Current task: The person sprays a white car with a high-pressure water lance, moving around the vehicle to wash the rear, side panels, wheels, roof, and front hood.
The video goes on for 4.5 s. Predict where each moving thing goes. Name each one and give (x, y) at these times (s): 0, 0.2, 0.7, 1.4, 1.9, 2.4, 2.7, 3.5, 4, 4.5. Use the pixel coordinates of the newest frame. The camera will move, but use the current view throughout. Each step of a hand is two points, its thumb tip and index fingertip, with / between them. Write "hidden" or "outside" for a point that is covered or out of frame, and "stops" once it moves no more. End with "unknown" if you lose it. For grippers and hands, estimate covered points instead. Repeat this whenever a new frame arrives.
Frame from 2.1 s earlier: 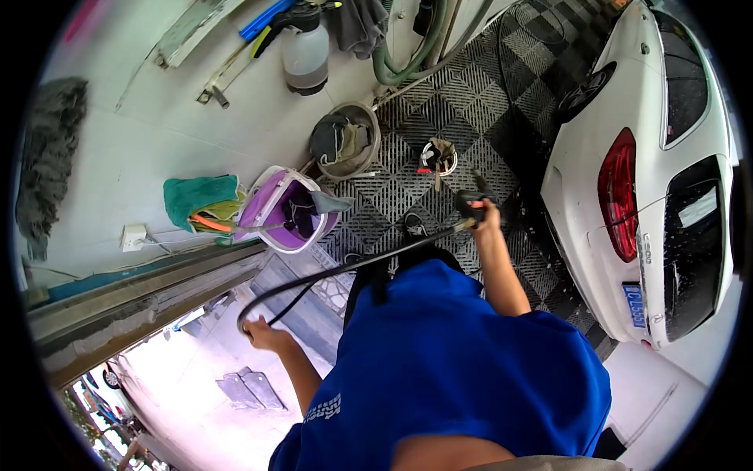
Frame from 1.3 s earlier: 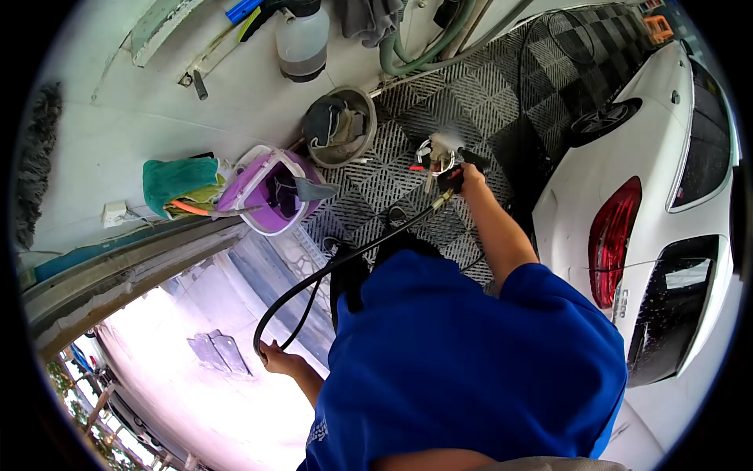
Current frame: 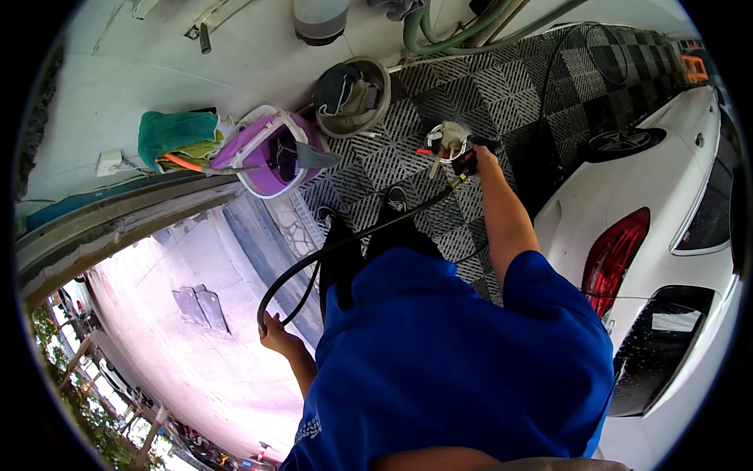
black pressure washer spray gun: (473, 155) (473, 157) (465, 169) (461, 176) (457, 183) (462, 170) (473, 169) (472, 168) (487, 161) (522, 193)
black high-pressure hose: (324, 252) (324, 254) (326, 259) (326, 259) (328, 252) (354, 244) (385, 247) (355, 233) (355, 237) (378, 223)
left hand: (263, 309)/(266, 307) (265, 309)/(268, 307) (261, 311)/(271, 320) (268, 318)/(273, 317) (271, 308)/(277, 312) (311, 320)/(314, 330) (350, 319)/(356, 328) (293, 299)/(302, 301) (279, 275)/(290, 284) (289, 242)/(293, 253)
right hand: (475, 141)/(474, 147) (477, 143)/(474, 149) (468, 160)/(464, 165) (467, 165)/(463, 169) (470, 178)/(462, 180) (469, 167)/(463, 166) (480, 164)/(475, 164) (478, 161)/(475, 164) (503, 155)/(497, 159) (533, 194)/(525, 189)

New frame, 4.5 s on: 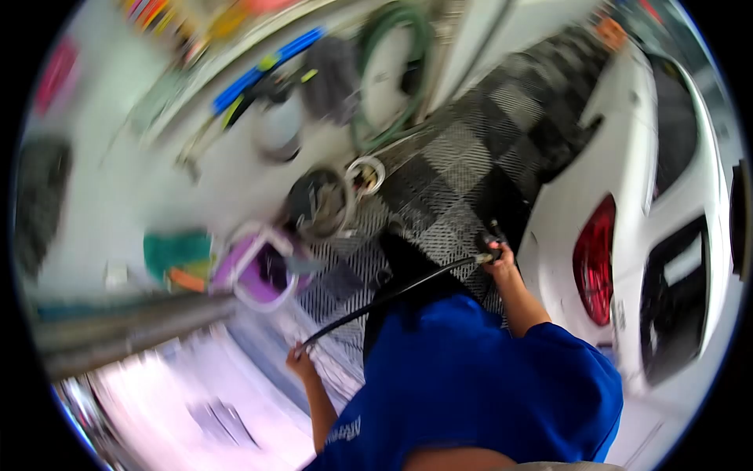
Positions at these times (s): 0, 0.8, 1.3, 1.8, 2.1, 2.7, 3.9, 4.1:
black pressure washer spray gun: (492, 240) (536, 433) (527, 412) (545, 446) (553, 469) (578, 470) hidden hidden
black high-pressure hose: (371, 306) (464, 350) (481, 431) (498, 466) outside outside (595, 459) (605, 447)
left hand: (297, 339)/(302, 349) (437, 294)/(416, 298) (510, 387)/(505, 375) (521, 437)/(521, 429) (531, 459)/(531, 451) (562, 468)/(561, 464) (566, 462)/(562, 463) (564, 467)/(558, 470)
right hand: (501, 237)/(493, 235) (532, 431)/(528, 431) (515, 429)/(516, 427) (530, 461)/(532, 462) outside outside unknown

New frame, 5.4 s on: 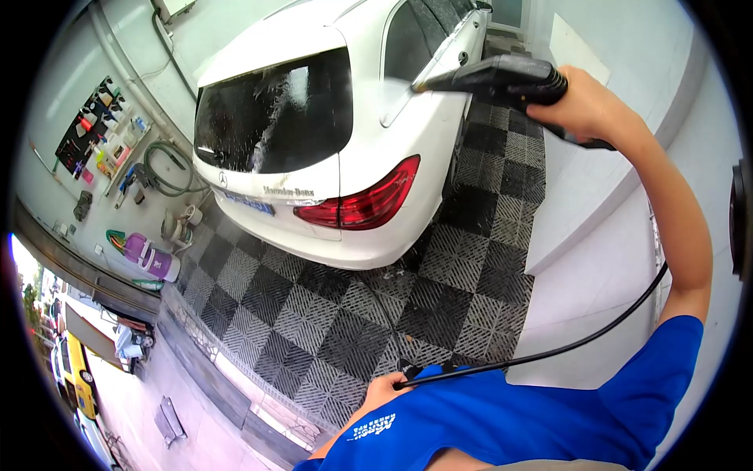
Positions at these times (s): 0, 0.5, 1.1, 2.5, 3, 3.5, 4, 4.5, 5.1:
black pressure washer spray gun: (512, 82) outside (500, 12) (509, 125) (503, 182) (507, 209) (494, 223) (493, 231) (532, 168)
black high-pressure hose: (559, 351) (539, 317) (528, 297) (542, 311) (548, 294) (525, 293) (508, 294) (498, 295) (522, 278)
left hand: (413, 385)/(406, 385) (391, 365)/(390, 371) (376, 359)/(376, 368) (432, 331)/(423, 332) (465, 313)/(455, 318) (464, 314)/(453, 319) (454, 326)/(445, 331) (452, 321)/(445, 327) (461, 288)/(450, 296)
right hand: (535, 110)/(549, 109) outside/(494, 7) (472, 25)/(475, 23) (525, 137)/(532, 139) (530, 188)/(530, 187) (529, 221)/(531, 219) (509, 238)/(512, 235) (509, 242)/(510, 240) (549, 189)/(554, 185)

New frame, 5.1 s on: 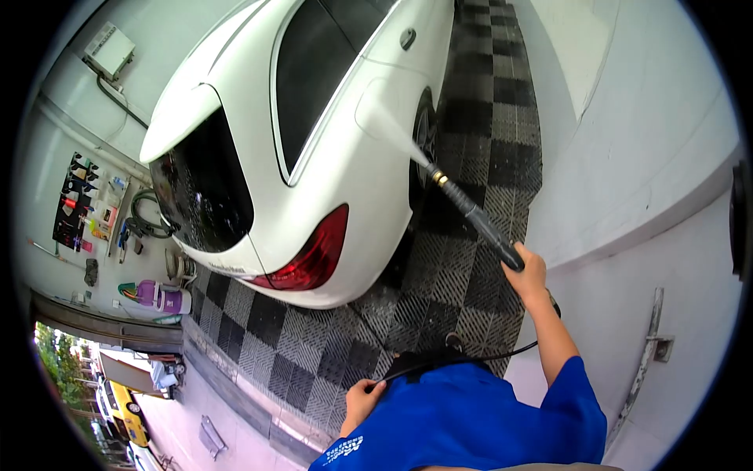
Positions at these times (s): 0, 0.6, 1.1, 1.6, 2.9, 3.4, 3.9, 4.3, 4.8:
black pressure washer spray gun: (482, 224) (413, 2) hidden hidden outside outside outside outside (483, 51)
black high-pressure hose: (465, 360) (522, 261) (546, 157) (552, 70) (565, 72) (552, 73) (538, 74) (535, 83) (511, 133)
left hand: (382, 380)/(375, 382) (426, 316)/(421, 320) unknown
right hand: (507, 255)/(515, 248) (447, 19)/(454, 3) unknown

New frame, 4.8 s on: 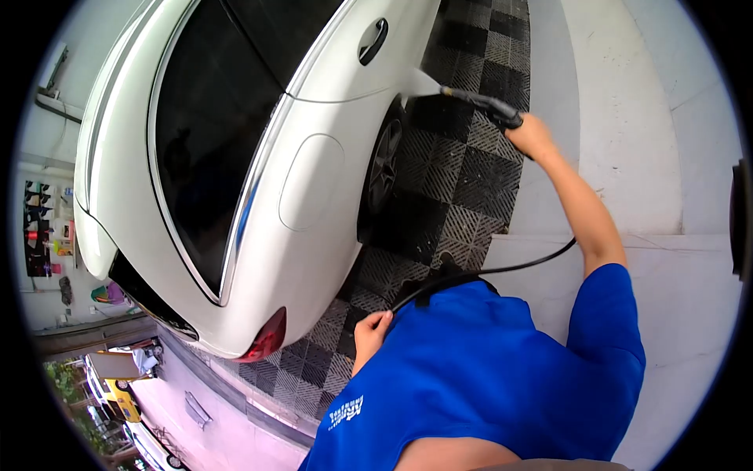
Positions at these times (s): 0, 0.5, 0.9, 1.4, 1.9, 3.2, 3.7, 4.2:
black pressure washer spray gun: (488, 106) (440, 108) (445, 112) (452, 121) (465, 135) (428, 249) (429, 247) (448, 193)
black high-pressure hose: (482, 272) (458, 228) (434, 229) (432, 227) (424, 256) (443, 306) (445, 304) (443, 290)
left hand: (389, 311)/(391, 314) (395, 285)/(398, 291) (411, 264)/(413, 272) (412, 261)/(415, 270) (398, 288)/(402, 294) (392, 354)/(391, 354) (389, 349)/(389, 349) (389, 333)/(389, 335)
right hand: (509, 124)/(515, 120) (459, 123)/(461, 118) (460, 126)/(463, 124) (467, 136)/(470, 135) (477, 154)/(480, 151) (450, 253)/(450, 249) (454, 255)/(454, 246) (467, 215)/(471, 204)

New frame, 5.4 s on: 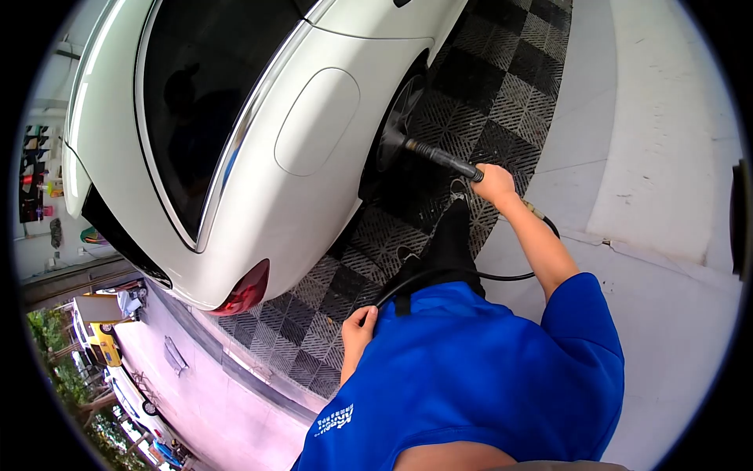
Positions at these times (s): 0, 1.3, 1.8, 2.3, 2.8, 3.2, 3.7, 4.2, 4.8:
black pressure washer spray gun: (451, 161) (462, 191) (486, 168) (568, 53) hidden outside (555, 1) (529, 0) outside
black high-pressure hose: (441, 271) (435, 285) (444, 277) (484, 235) (545, 113) (576, 119) (574, 82) (555, 30) outside
left hand: (374, 305)/(375, 306) (370, 314)/(371, 313) (373, 303)/(373, 303) (395, 250)/(394, 252) (445, 170)/(448, 178) (484, 138)/(482, 146) (510, 79)/(507, 88) (518, 24)/(518, 32) outside/(548, 5)
right hand: (475, 177)/(478, 175) (482, 208)/(484, 203) (502, 187)/(507, 183) (581, 97)/(591, 101) unknown

